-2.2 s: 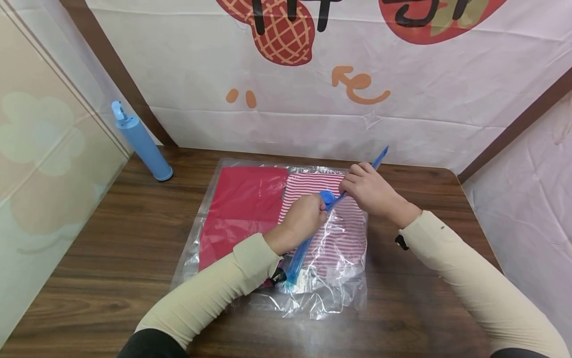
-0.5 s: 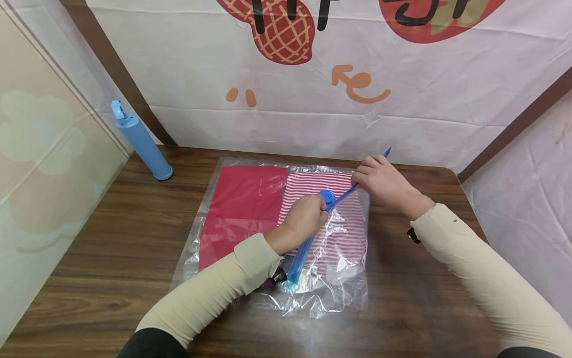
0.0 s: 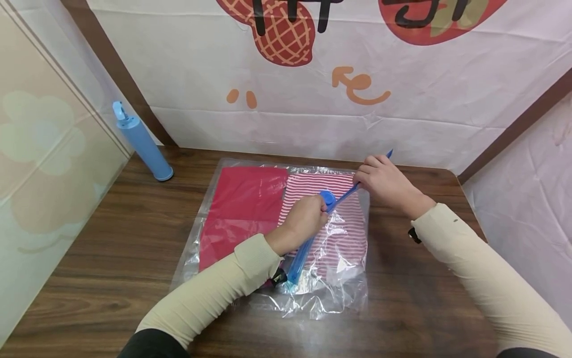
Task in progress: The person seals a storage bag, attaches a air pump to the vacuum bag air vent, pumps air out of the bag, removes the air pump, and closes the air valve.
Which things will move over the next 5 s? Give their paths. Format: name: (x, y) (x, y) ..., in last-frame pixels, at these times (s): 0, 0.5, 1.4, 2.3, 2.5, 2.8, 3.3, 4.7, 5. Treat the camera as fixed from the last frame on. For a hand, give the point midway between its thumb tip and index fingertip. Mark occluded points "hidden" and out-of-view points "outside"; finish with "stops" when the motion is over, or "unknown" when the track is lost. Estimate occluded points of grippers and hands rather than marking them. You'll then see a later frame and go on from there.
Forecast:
right hand: (345, 183) (348, 181) (353, 178) (357, 175) (357, 175) (360, 173) (360, 173) (369, 164) (373, 163)

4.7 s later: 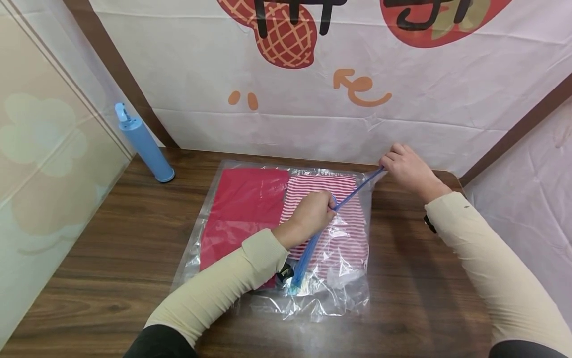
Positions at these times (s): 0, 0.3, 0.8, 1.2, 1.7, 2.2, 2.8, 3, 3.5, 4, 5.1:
clear vacuum storage bag with red clothes: (281, 236) (280, 237) (281, 236) (281, 235) (280, 235) (282, 236) (286, 236) (293, 236) (312, 236) (317, 237) (311, 237)
left hand: (322, 211) (324, 211) (323, 211) (323, 211) (320, 211) (330, 208) (365, 217) (363, 217) (273, 209) (231, 231) (232, 238)
right hand: (371, 166) (374, 165) (376, 164) (379, 160) (379, 153) (361, 183) (357, 198) (370, 204) (388, 205) (411, 220) (368, 255)

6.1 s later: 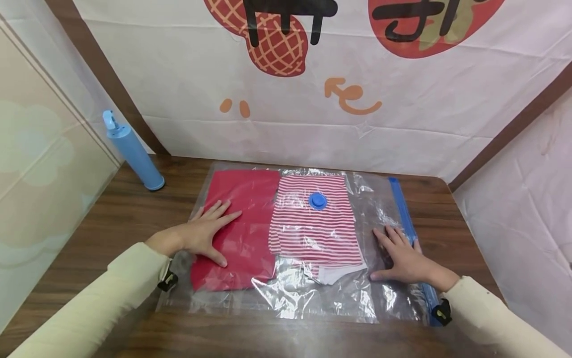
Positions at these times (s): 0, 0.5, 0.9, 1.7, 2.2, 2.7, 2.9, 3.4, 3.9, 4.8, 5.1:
left hand: (224, 236) (240, 195) (283, 184) (293, 201) stops
right hand: (360, 250) (361, 218) (331, 195) (303, 194) (302, 198) (302, 199) (301, 200) (302, 197) stops

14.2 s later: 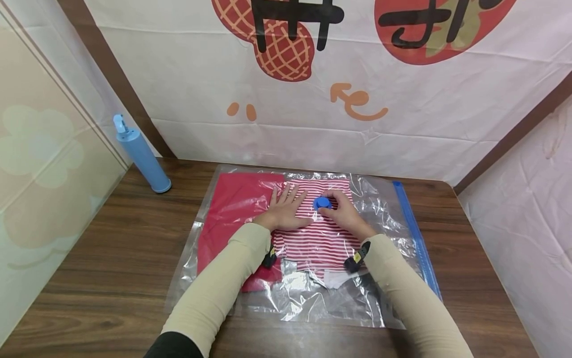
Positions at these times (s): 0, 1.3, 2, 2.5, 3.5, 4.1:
round blue valve cap: (323, 202) (327, 198) (328, 193) (342, 193) (427, 212) (437, 227)
right hand: (309, 202) (311, 197) (314, 192) (328, 193) (411, 210) (422, 225)

